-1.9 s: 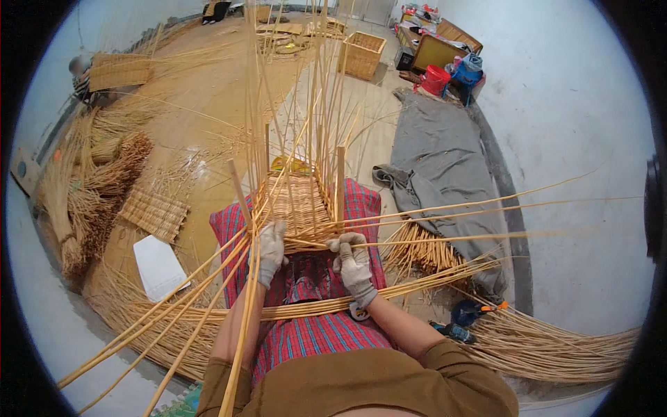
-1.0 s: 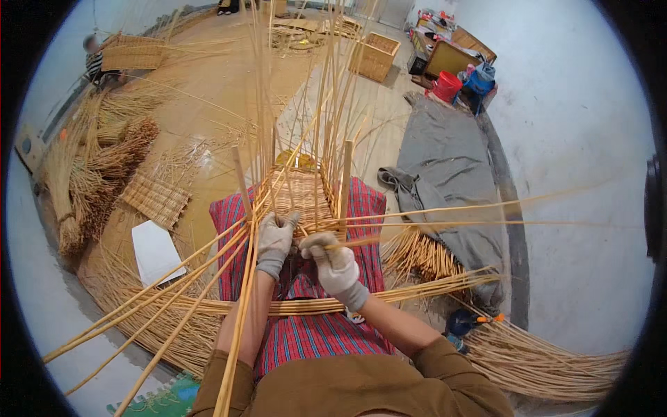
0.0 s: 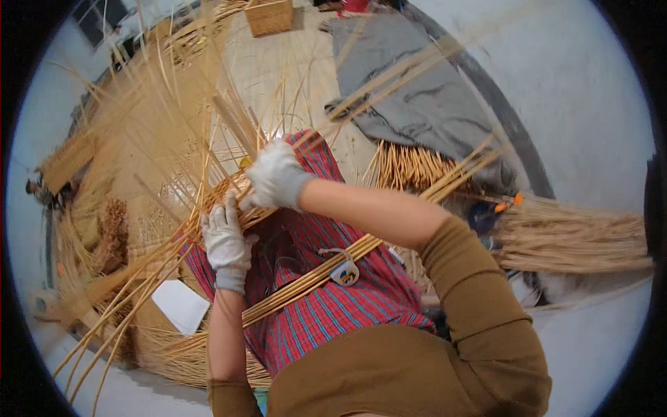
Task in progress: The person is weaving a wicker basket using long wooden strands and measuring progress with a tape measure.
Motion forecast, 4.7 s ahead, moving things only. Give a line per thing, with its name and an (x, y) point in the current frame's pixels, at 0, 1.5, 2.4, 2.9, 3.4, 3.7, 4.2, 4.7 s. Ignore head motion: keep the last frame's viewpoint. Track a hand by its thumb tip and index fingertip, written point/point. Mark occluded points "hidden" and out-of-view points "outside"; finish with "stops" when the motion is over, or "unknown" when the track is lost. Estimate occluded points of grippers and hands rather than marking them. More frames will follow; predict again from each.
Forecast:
left hand: (240, 225)/(225, 192) (191, 258)/(190, 259) (151, 242)/(157, 227) (215, 260)/(201, 251) (230, 238)/(222, 231) (240, 231)/(219, 233) (233, 234)/(220, 240) (228, 235)/(210, 233)
right hand: (249, 202)/(259, 174) (257, 268)/(238, 247) (239, 314)/(239, 309) (267, 192)/(262, 186) (274, 208)/(269, 205) (197, 193)/(187, 181) (190, 179)/(177, 146) (236, 178)/(230, 159)

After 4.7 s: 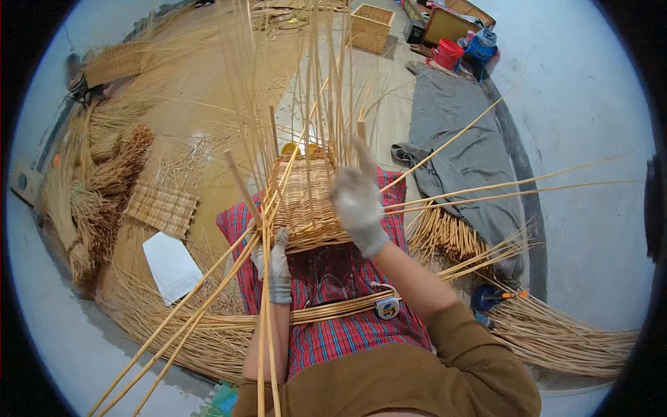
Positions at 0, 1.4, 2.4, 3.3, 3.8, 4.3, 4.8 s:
unfinished wicker basket: (307, 203) (320, 200) (316, 203) (307, 197) (311, 199) (316, 198) (316, 202)
left hand: (283, 230)/(258, 218) (330, 215)/(304, 192) (275, 254)/(261, 228) (300, 219)/(299, 217) (308, 216)/(297, 215) (347, 209)/(343, 212) (359, 242)/(358, 197)
right hand: (333, 182)/(337, 161) (392, 207)/(388, 204) (246, 175)/(252, 178) (306, 170)/(301, 147) (361, 223)/(357, 218) (358, 134)/(362, 104) (415, 170)/(412, 164)

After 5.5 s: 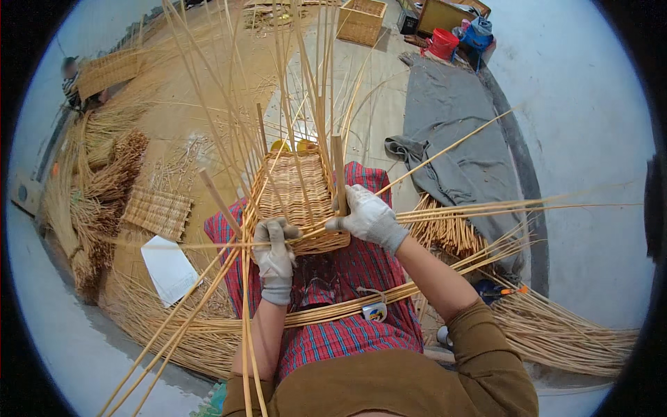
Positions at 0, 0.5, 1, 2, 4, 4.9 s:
unfinished wicker basket: (297, 201) (296, 205) (263, 166) (292, 156) (298, 215) (298, 215)
left hand: (280, 225)/(281, 220) (341, 230)/(325, 198) (177, 163)/(193, 148) (201, 149)/(217, 137) (286, 268)/(273, 250) (195, 298)/(178, 282)
right hand: (329, 218)/(341, 203) (332, 207)/(343, 196) (296, 165)/(314, 144) (319, 156)/(340, 138) unknown

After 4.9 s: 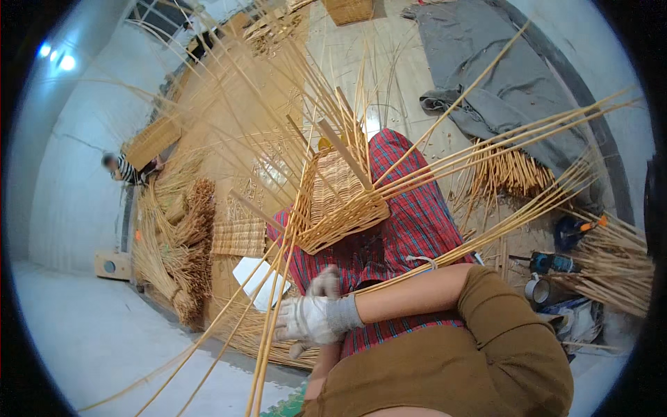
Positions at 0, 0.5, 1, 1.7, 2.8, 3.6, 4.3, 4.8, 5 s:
unfinished wicker basket: (336, 200) (336, 200) (334, 195) (335, 189) (340, 187) (342, 192) (342, 192) (335, 193) (341, 190)
left hand: (268, 292)/(253, 283) (288, 284)/(273, 272) (264, 268)/(277, 260) (328, 226)/(302, 217) (348, 198)/(352, 204) (311, 249)/(294, 237) (291, 268)/(281, 257) (293, 275)/(296, 259) (312, 237)/(308, 224)
right hand: (289, 347)/(262, 326) (291, 351)/(275, 338) (364, 181)/(354, 197) (366, 224)/(361, 220) (327, 153)/(311, 140) (297, 306)/(277, 293) (297, 306)/(293, 298) (340, 168)/(342, 160) (360, 178)/(363, 173)

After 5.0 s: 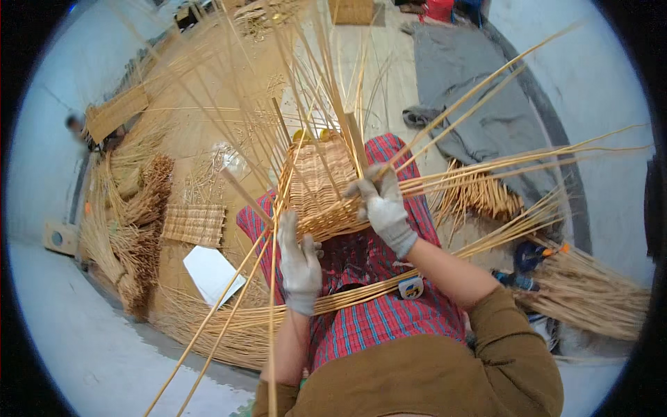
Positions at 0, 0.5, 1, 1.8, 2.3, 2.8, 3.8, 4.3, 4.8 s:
left hand: (296, 237)/(293, 222) (311, 207)/(311, 202) (311, 205)/(303, 201) (251, 262)/(262, 249) (265, 217)/(250, 205) (291, 226)/(282, 218) (334, 202)/(333, 203) (321, 238)/(308, 220) (294, 250)/(270, 234)
right hand: (357, 180)/(362, 175) (342, 180)/(341, 148) (408, 175)/(411, 165) (358, 211)/(351, 201) (320, 315)/(323, 306) (349, 188)/(347, 184) (348, 171)/(344, 147) (336, 219)/(329, 210) (249, 167)/(251, 157)

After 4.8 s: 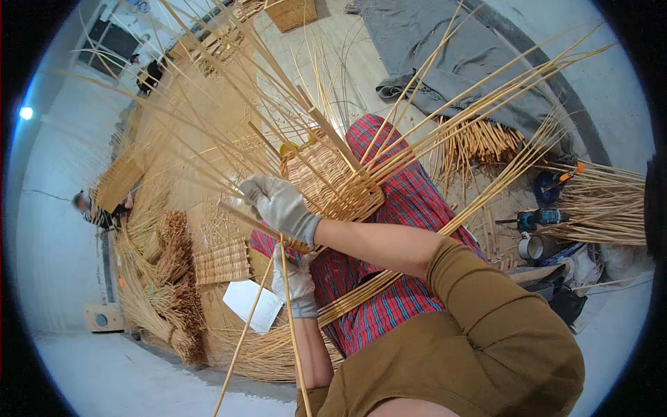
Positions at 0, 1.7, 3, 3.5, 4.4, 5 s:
unfinished wicker basket: (325, 188) (314, 184) (310, 192) (312, 198) (309, 205) (317, 192)
left hand: (311, 254)/(285, 245) (309, 213)/(301, 207) (299, 207)/(279, 207) (334, 187)/(323, 185) (310, 126)/(285, 114) (282, 286)/(296, 272)
right hand: (240, 192)/(241, 182) (341, 182)/(339, 174) (408, 130)/(404, 135) (321, 80)/(314, 63) (340, 178)/(349, 160) (304, 336)/(292, 331)

